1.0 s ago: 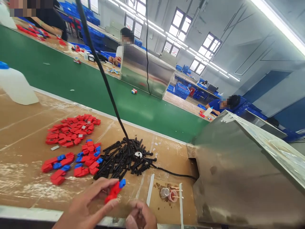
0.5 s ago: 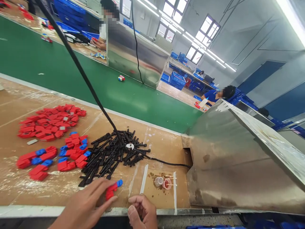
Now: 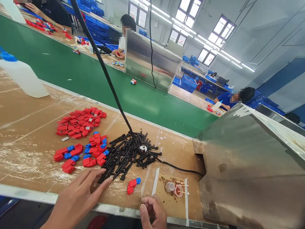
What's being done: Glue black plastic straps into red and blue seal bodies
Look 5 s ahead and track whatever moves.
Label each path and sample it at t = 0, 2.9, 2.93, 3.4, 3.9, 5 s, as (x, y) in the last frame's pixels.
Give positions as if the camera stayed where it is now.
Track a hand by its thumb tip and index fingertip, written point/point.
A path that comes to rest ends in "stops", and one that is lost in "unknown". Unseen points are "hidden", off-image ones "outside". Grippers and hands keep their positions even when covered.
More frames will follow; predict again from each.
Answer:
black plastic strap: hidden hidden hidden hidden (166, 211) (159, 204)
cotton swab: hidden hidden hidden (185, 196) (183, 226) (169, 226)
right hand: (142, 204)/(137, 205) (182, 202)/(175, 198) (183, 201)/(175, 199) (186, 195)/(182, 199) (190, 226)/(182, 228) outside

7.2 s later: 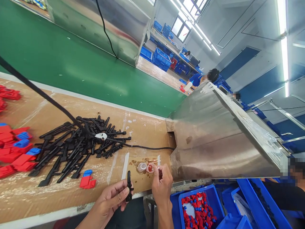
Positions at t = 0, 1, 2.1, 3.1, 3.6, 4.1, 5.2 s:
red and blue seal body: (87, 180) (87, 180) (87, 180) (87, 180) (87, 180) (87, 180) (96, 171)
black plastic strap: (129, 186) (135, 181) (131, 183) (79, 198) (36, 210) (86, 197) (124, 194)
cotton swab: (155, 168) (148, 190) (159, 174) (157, 168) (156, 166) stops
left hand: (131, 187)/(133, 190) (138, 184)/(140, 187) (133, 185)/(135, 188) unknown
right hand: (157, 166)/(153, 171) (152, 187)/(149, 195) (163, 172)/(160, 178) (134, 172)/(130, 174) (80, 182)/(91, 176) (96, 204)/(85, 221) (126, 209)/(116, 206)

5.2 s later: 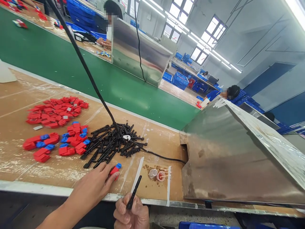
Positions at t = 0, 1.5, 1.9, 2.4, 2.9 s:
red and blue seal body: (115, 169) (126, 196) (126, 196) stops
left hand: (114, 172)/(116, 171) (133, 193)/(127, 199) (132, 193)/(127, 198) (128, 191)/(130, 190) (128, 190)/(129, 191)
right hand: (134, 207)/(126, 203) (131, 203)/(127, 198) (129, 204)/(127, 201) (128, 201)/(125, 204) (127, 203)/(124, 205)

